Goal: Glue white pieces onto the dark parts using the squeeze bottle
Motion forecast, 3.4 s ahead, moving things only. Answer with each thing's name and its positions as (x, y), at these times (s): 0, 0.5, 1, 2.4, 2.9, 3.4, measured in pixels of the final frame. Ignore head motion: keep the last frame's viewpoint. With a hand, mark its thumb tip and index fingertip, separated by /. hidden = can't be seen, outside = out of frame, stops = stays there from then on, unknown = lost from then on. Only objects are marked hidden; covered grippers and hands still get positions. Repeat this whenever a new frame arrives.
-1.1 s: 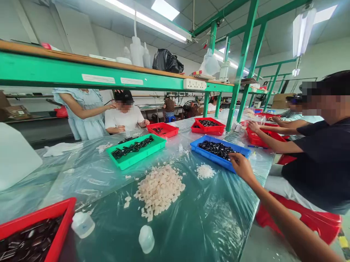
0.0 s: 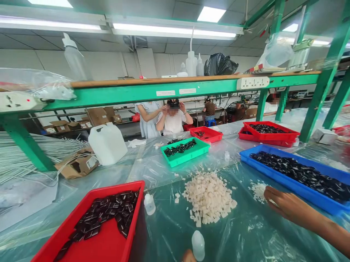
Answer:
dark glossy plastic part: hidden hidden (169, 253) hidden hidden outside

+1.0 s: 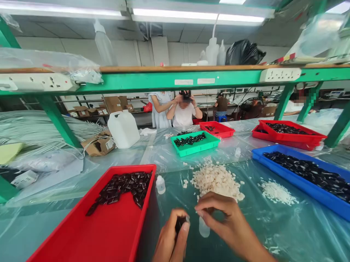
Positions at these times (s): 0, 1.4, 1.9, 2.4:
dark glossy plastic part: (180, 223) hidden hidden (185, 231)
right hand: (201, 210)/(197, 214) (195, 225)/(192, 229) (194, 229)/(190, 231) (198, 230)/(193, 231)

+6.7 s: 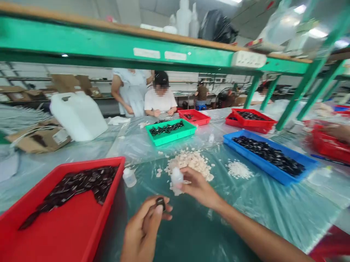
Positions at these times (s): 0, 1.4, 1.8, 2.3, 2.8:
translucent squeeze bottle: (177, 180) (185, 203) (187, 204) hidden hidden
right hand: (173, 188)/(171, 182) (185, 209)/(179, 197) (186, 211)/(180, 199) unknown

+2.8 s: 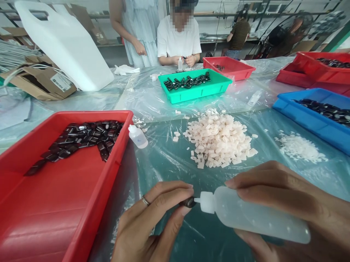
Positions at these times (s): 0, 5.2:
dark glossy plastic part: (189, 202) outside
left hand: (179, 205)/(194, 196) outside

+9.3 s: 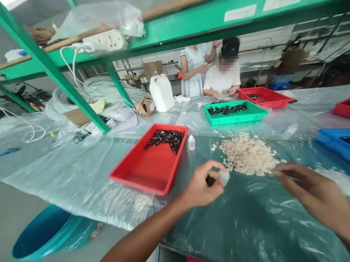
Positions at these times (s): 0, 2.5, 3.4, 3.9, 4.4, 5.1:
translucent squeeze bottle: (224, 177) (220, 177) (220, 177) (220, 177) (220, 177) (234, 170)
dark glossy plastic part: (211, 180) (215, 181) (222, 173) hidden hidden hidden
left hand: (230, 181)/(227, 178) (217, 181)/(216, 182) unknown
right hand: (275, 176)/(274, 176) (228, 176)/(228, 179) (234, 179)/(226, 178) unknown

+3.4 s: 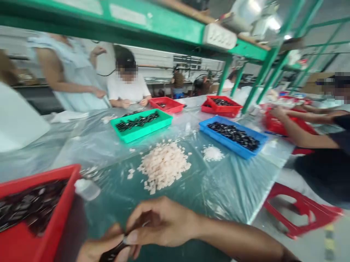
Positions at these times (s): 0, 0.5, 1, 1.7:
translucent squeeze bottle: (145, 214) (145, 214) (145, 214) (156, 196)

